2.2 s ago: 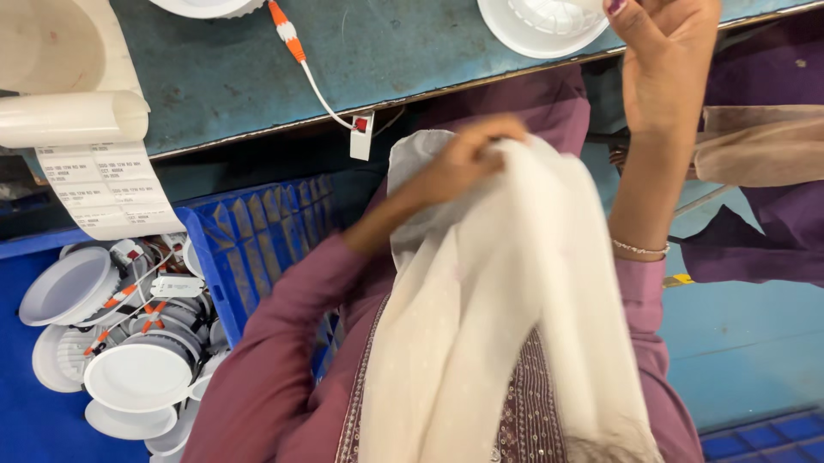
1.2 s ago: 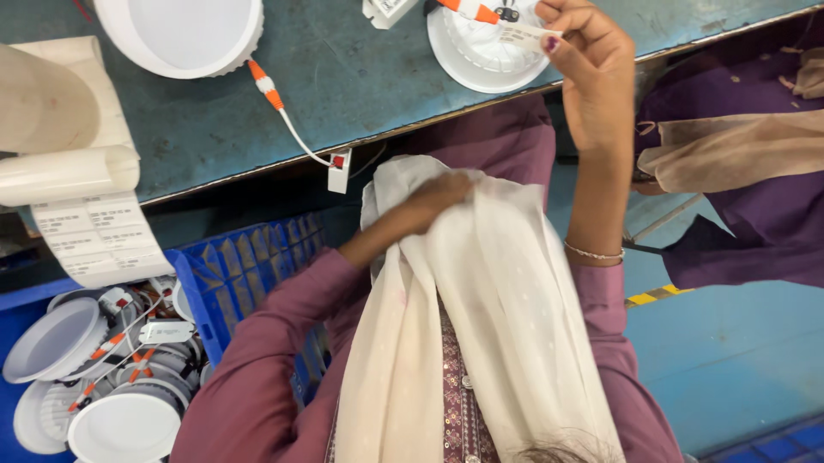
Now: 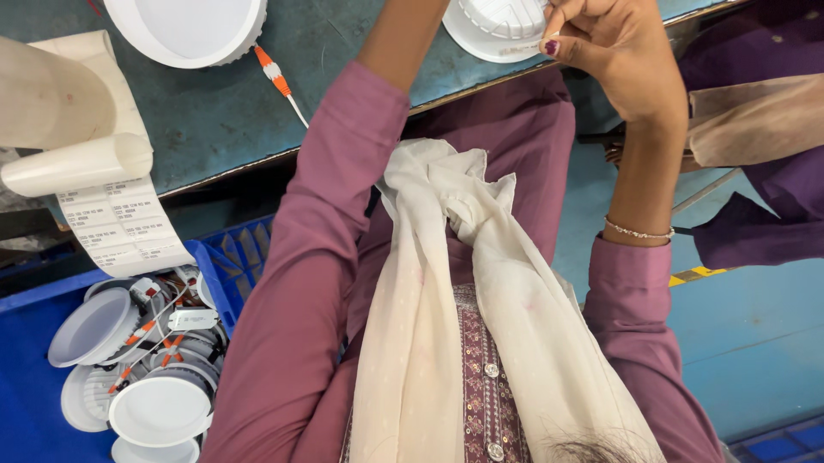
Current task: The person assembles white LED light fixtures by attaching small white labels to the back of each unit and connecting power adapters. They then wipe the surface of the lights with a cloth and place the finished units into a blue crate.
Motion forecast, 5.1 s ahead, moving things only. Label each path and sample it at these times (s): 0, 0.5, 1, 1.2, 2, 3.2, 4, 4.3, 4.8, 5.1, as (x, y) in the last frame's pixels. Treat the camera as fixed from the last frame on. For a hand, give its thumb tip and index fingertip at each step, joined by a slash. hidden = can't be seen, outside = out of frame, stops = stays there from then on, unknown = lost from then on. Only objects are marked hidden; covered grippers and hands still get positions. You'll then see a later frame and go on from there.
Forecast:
white round LED light with driver: (500, 19) (486, 43) (471, 68) stops
small white printed label: (521, 49) (514, 71) (511, 90) (495, 87) (483, 61) (485, 63) (486, 56) (483, 53) stops
right hand: (542, 49)/(552, 50) (534, 75)/(538, 65) (529, 88)/(529, 86) (520, 82)/(519, 77) (504, 58)/(506, 52) (507, 56)/(508, 53) (504, 50)/(506, 45) (494, 44)/(499, 41) (487, 42)/(490, 40) (487, 45)/(488, 39)

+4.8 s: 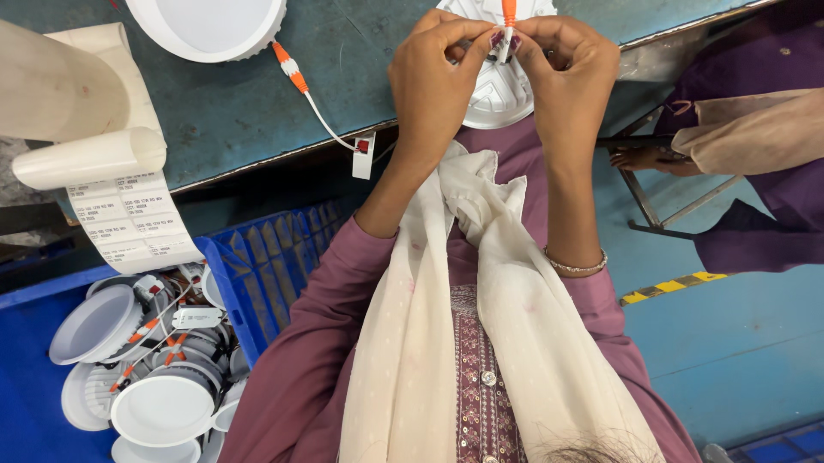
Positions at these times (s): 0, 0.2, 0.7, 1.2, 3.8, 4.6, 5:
white round LED light with driver: (496, 62) (496, 62) (496, 62) (496, 62) (524, 57) (517, 27) outside
small white printed label: (505, 45) (504, 43) (506, 41) (523, 29) (504, 26) (485, 4) outside
left hand: (496, 35)/(490, 29) (496, 35)/(491, 29) (498, 32)/(480, 28) (523, 45)/(498, 39) (518, 41)/(484, 38) (492, 27)/(471, 34) (477, 23)/(475, 10)
right hand: (513, 31)/(516, 29) (512, 35)/(514, 28) (515, 30)/(518, 20) (550, 30)/(544, 16) (567, 9)/(566, 9) (524, 102)/(525, 75) (608, 20)/(613, 11)

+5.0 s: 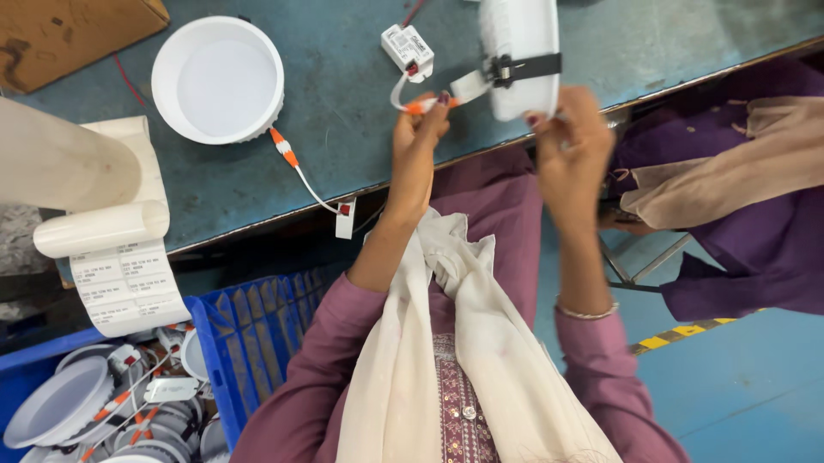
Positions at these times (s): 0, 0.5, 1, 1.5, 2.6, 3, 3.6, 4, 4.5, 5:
white round LED light with driver: (520, 54) (705, 12) (648, 12) (421, 9) (421, 9) (421, 9) (421, 9) hidden hidden hidden
white round LED light with driver: (219, 80) (219, 80) (219, 80) (236, 87) (401, 158) (405, 152) (336, 131) (374, 155) (395, 159) (438, 156)
small white printed label: (470, 86) (681, 54) hidden hidden hidden hidden hidden hidden hidden hidden
left hand: (436, 110)/(435, 100) (372, 189)/(367, 161) (319, 235)/(313, 248) (275, 249)/(286, 266) (342, 45)/(332, 48) (325, 104)/(306, 51) (258, 204)/(307, 151) (273, 243)/(320, 180) (314, 281)/(303, 164) (391, 253)/(376, 189)
right hand: (535, 114)/(537, 108) (695, 76)/(702, 73) unknown

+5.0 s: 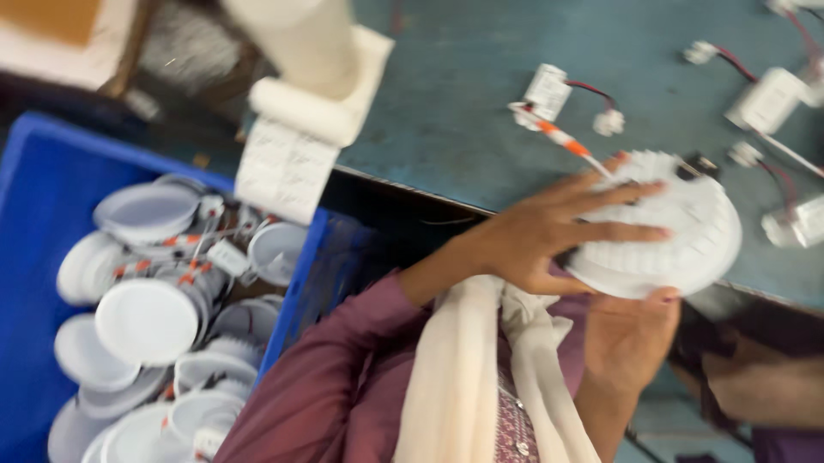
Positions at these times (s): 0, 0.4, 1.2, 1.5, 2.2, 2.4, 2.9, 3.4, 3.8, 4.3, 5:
white round LED light with driver: (654, 225) (599, 212) (583, 194) stops
small white printed label: hidden hidden hidden hidden hidden hidden hidden (242, 162) (247, 160) (287, 175) (561, 233)
rolled strip of printed labels: (294, 148) (294, 148) (293, 149) (278, 150) (273, 158) (275, 154) (275, 151) (276, 150) (282, 150) (300, 158) (300, 158)
left hand: (588, 291)/(646, 239) (615, 197)/(629, 168) (238, 180)/(246, 179) (227, 174)/(236, 167) (225, 177)/(229, 165) (223, 178)/(228, 167) (225, 176)/(231, 165) (226, 176)/(234, 168) (223, 177)/(234, 172) (212, 179)/(204, 170) (531, 238)/(538, 240)
right hand: (664, 299)/(648, 253) (611, 264)/(615, 239) (309, 183)/(307, 171) (221, 170)/(222, 157) (223, 154)/(223, 159) (234, 147)/(232, 153) (222, 163)/(223, 162) (235, 149)/(234, 157) (247, 141)/(243, 151) (301, 148)/(300, 163) (547, 257)/(553, 244)

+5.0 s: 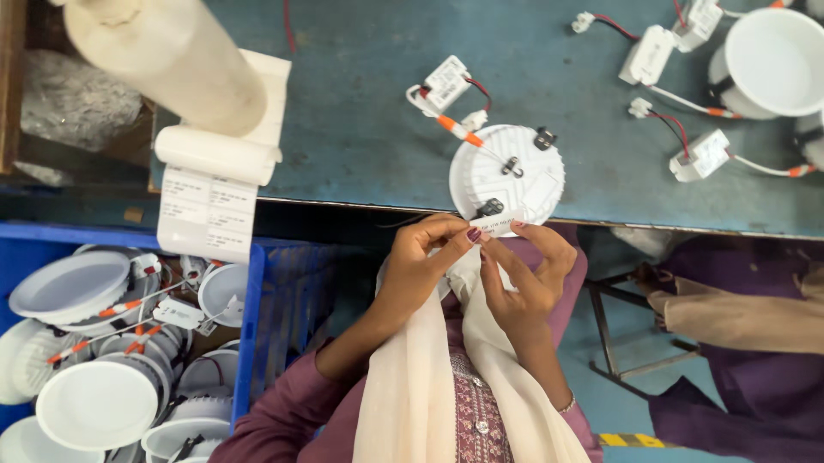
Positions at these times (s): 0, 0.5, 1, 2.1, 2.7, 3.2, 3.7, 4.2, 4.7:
white round LED light with driver: (507, 177) (507, 177) (521, 189) (526, 195) stops
small white printed label: (496, 226) (541, 248) (616, 247) (553, 177) (544, 158) stops
left hand: (469, 237)/(477, 237) (514, 257)/(514, 252) (491, 194)/(484, 171) (548, 134)/(564, 122) (524, 154)/(525, 143) (520, 153)/(519, 148) stops
right hand: (488, 251)/(489, 240) (556, 257)/(560, 255) (636, 259)/(635, 254) (574, 190)/(572, 185) (561, 171)/(559, 165) (561, 167)/(557, 163) (559, 167)/(554, 166) (555, 169)/(559, 161) (576, 164)/(573, 151)

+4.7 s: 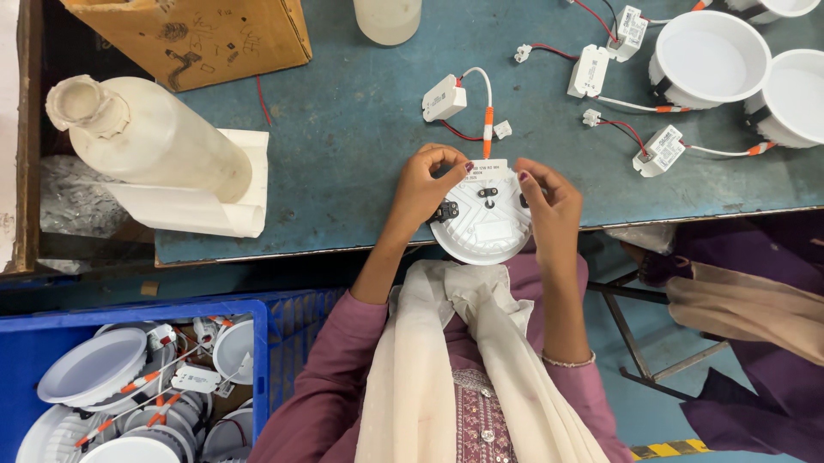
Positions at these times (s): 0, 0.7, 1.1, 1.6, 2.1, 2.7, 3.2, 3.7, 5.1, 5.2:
left hand: (467, 169)/(465, 166) (469, 172)/(466, 171) (470, 172)/(468, 169) (470, 171)/(468, 167) (476, 170)/(470, 152) (490, 159)/(479, 158) (489, 160)/(480, 157) (486, 159)/(485, 159) (487, 166)/(489, 164) (486, 166)/(488, 163)
right hand: (522, 174)/(518, 162) (508, 170)/(505, 169) (507, 168)/(504, 167) (503, 171)/(504, 166) (497, 172)/(497, 165) (499, 169)/(500, 164) (503, 170)/(502, 164) (505, 169)/(504, 164) (506, 172)/(494, 162) (506, 172)/(497, 166)

